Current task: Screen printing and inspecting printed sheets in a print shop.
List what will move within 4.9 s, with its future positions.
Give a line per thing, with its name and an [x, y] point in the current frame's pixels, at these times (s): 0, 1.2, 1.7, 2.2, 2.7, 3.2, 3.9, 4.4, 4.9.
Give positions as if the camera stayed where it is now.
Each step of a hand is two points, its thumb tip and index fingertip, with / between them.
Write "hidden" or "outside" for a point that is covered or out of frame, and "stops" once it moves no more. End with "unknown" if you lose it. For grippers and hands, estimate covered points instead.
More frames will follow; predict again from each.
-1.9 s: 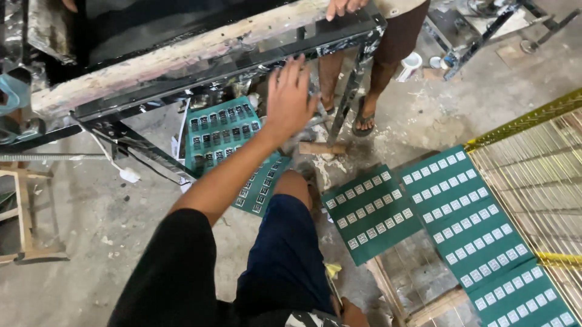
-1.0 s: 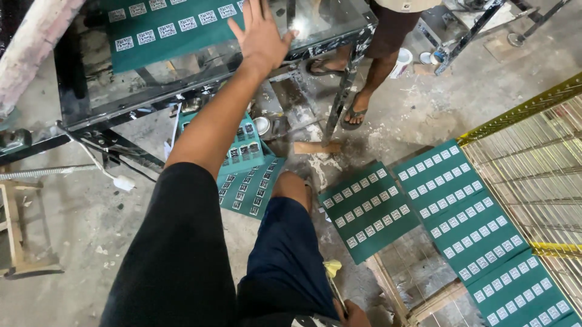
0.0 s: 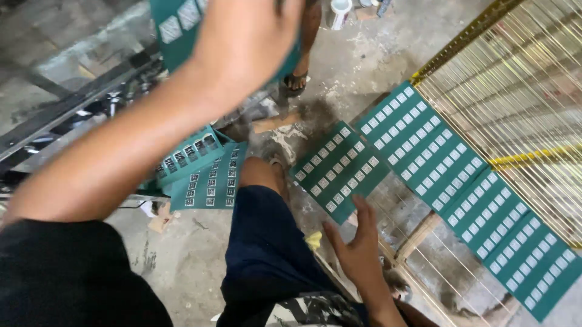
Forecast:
green QR code sheet: hidden [473, 243] [477, 230] [407, 225] [379, 222] [372, 223] [370, 220] [388, 224] [378, 218]
right hand: [329, 228]/[357, 200] outside unknown

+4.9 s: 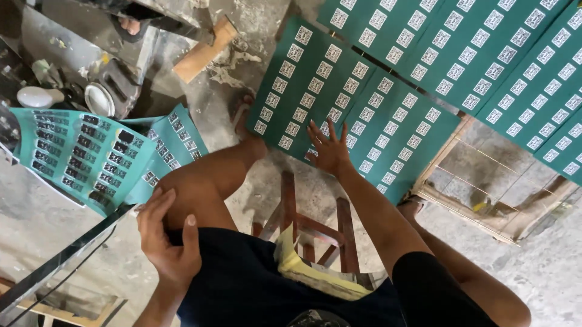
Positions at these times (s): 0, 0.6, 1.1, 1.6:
left hand: [190, 215]/[172, 194] [166, 196]/[140, 180] outside unknown
right hand: [306, 155]/[309, 129] [353, 190]/[352, 182] unknown

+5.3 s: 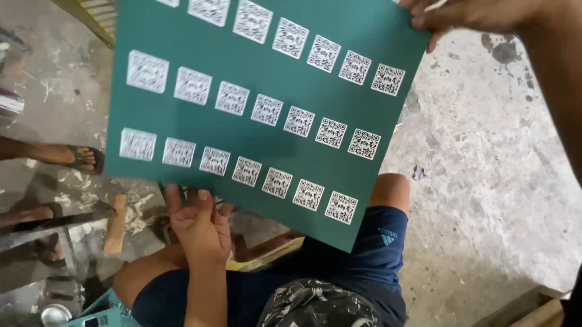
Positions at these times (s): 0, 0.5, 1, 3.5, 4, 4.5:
green QR code sheet: [264, 109] [364, 112] [344, 126] hidden hidden hidden
left hand: [205, 191]/[177, 169] outside outside outside outside outside
right hand: [418, 23]/[407, 18] [425, 139]/[421, 133] [399, 147]/[395, 141] unknown

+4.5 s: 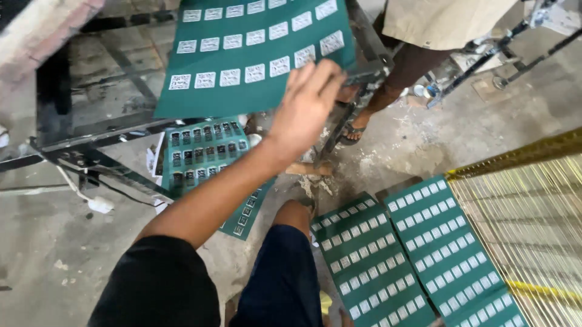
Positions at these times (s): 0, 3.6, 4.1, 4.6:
green QR code sheet: [255, 45] outside outside outside
left hand: [328, 97]/[340, 73] outside outside outside

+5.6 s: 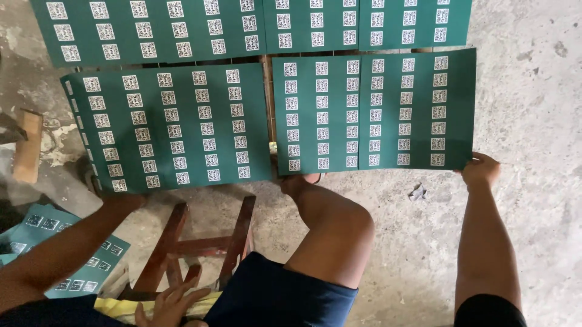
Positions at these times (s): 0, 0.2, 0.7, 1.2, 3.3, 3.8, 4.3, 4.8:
green QR code sheet: [416, 111] [415, 107] [366, 140] stops
green QR code sheet: hidden hidden hidden hidden outside outside [1, 247] [71, 275]
yellow wire drying rack shelf: hidden hidden hidden outside [225, 88] stops
right hand: [469, 161]/[468, 153] [464, 154]/[488, 148] unknown

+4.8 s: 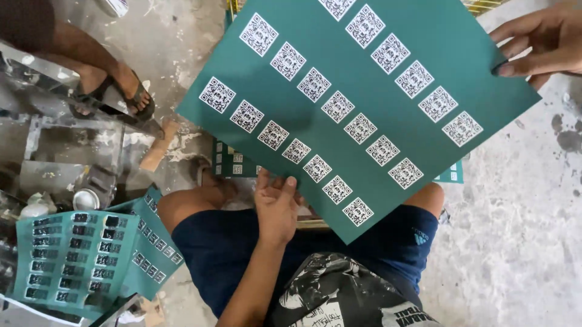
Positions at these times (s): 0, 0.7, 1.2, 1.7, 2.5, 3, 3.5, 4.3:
green QR code sheet: [355, 104] [290, 86] [255, 60] [249, 51] [235, 67] stops
left hand: [292, 180]/[277, 159] [241, 172]/[243, 171] [233, 170]/[242, 175] [242, 166]/[251, 173] [267, 169]/[266, 168] unknown
right hand: [507, 71]/[483, 48] [368, 115]/[364, 104] [319, 101]/[320, 98] [308, 98]/[311, 90] unknown

